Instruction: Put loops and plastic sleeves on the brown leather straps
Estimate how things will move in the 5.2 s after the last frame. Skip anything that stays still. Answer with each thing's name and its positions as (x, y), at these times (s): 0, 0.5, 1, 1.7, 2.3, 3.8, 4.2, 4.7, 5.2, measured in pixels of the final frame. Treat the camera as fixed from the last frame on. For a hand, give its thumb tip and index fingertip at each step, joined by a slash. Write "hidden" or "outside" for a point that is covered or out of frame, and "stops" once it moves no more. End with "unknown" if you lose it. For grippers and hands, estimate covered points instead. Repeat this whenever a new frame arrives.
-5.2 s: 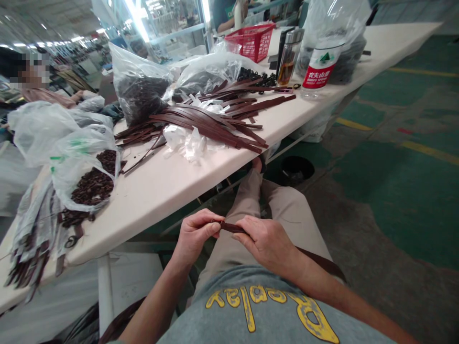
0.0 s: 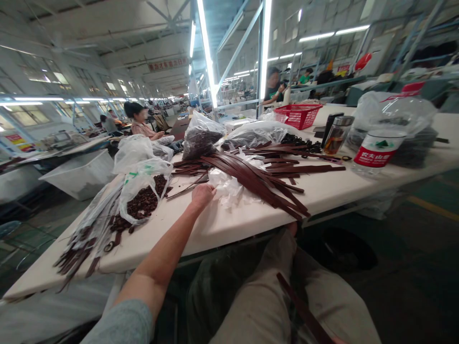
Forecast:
brown leather strap: hidden hidden outside outside outside outside outside (299, 341) (301, 331)
clear plastic sleeve: hidden (219, 185) (227, 227) (237, 242) (238, 245) (248, 251) (267, 287) (270, 280) (277, 288)
left hand: (216, 191)/(216, 195) (216, 182)/(213, 187) (229, 257)/(224, 262) (247, 272)/(247, 278) (245, 270)/(246, 281) (263, 272)/(266, 276) (264, 269)/(269, 271) (281, 292)/(286, 292) unknown

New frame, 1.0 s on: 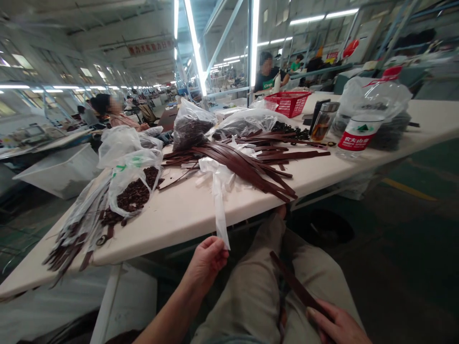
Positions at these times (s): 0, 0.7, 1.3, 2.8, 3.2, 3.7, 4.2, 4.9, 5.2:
brown leather strap: (319, 310) outside outside (297, 318) (295, 321) (286, 303) (287, 295) (282, 294) (284, 298)
clear plastic sleeve: (220, 212) (230, 226) (231, 228) (241, 233) (259, 262) (261, 256) (267, 262) (256, 261) (263, 268)
left hand: (222, 238)/(218, 244) (240, 251)/(240, 257) (238, 249)/(239, 260) (255, 249)/(257, 254) (256, 247)/(260, 249) (271, 265)/(275, 265) unknown
right hand: (305, 305)/(303, 314) outside outside (291, 308)/(288, 329) (284, 309)/(285, 331) (289, 313)/(281, 301) (285, 296)/(289, 319) (284, 300)/(287, 321) (282, 301)/(286, 321)

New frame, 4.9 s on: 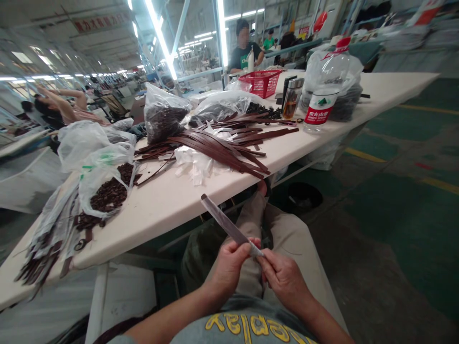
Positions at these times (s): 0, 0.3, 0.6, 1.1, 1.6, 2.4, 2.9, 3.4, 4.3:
brown leather strap: (257, 254) (258, 256) (260, 258) (265, 261) (268, 269) (287, 277) (294, 274) (286, 271) (301, 278)
clear plastic sleeve: (235, 232) (241, 237) (244, 241) (253, 250) (256, 256) (260, 252) (258, 247) (266, 258) (327, 291)
left hand: (245, 236)/(249, 233) (234, 226)/(239, 224) (228, 219)/(232, 215) (238, 230)/(239, 231) (242, 237)/(241, 244) (232, 222)/(229, 222) (228, 220)/(222, 222) (245, 238)/(241, 240) (245, 247)/(243, 238)
right hand: (259, 258)/(263, 274) (258, 259)/(262, 274) (258, 260)/(264, 276) (260, 255)/(257, 260) (262, 267)/(268, 284) (289, 278)/(290, 289) (292, 279)/(295, 287) (288, 275)/(288, 283) (261, 265)/(258, 252)

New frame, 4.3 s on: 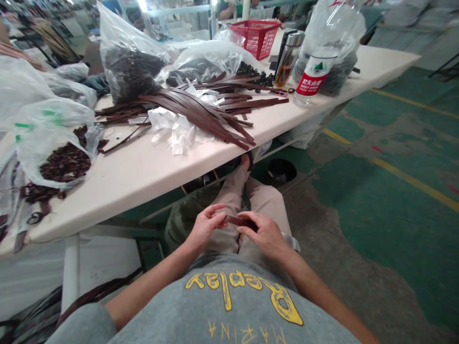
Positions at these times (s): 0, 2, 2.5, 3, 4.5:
brown leather strap: (273, 235) hidden (243, 217) (267, 215) (273, 241)
clear plastic sleeve: (292, 243) hidden hidden (277, 214) (289, 248)
small brown leather loop: hidden (65, 181) (164, 193) (207, 212) (213, 221)
left hand: (226, 213)/(224, 206) (71, 183)/(72, 182) (151, 193)/(167, 191) (202, 206)/(206, 213) (213, 227)/(209, 221)

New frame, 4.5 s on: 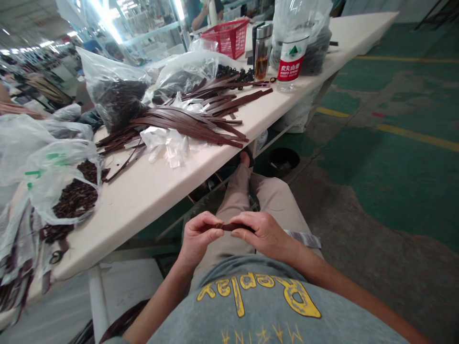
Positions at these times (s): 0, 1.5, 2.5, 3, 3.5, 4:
brown leather strap: (285, 234) (270, 241) (265, 241) (257, 242) (261, 241) (251, 228)
clear plastic sleeve: (303, 239) (306, 251) (308, 255) (251, 239) (252, 238) (235, 222)
small brown leather loop: (221, 226) (224, 227) (240, 234) (231, 229) (246, 234) hidden
left hand: (222, 232)/(218, 227) (225, 234)/(222, 225) (240, 242)/(235, 233) (230, 232)/(228, 228) (246, 242)/(243, 232) (209, 212)/(217, 205)
right hand: (231, 232)/(227, 228) (240, 243)/(238, 234) (236, 240)/(245, 243) (248, 246)/(254, 244) (246, 240)/(250, 243) (255, 231)/(258, 238)

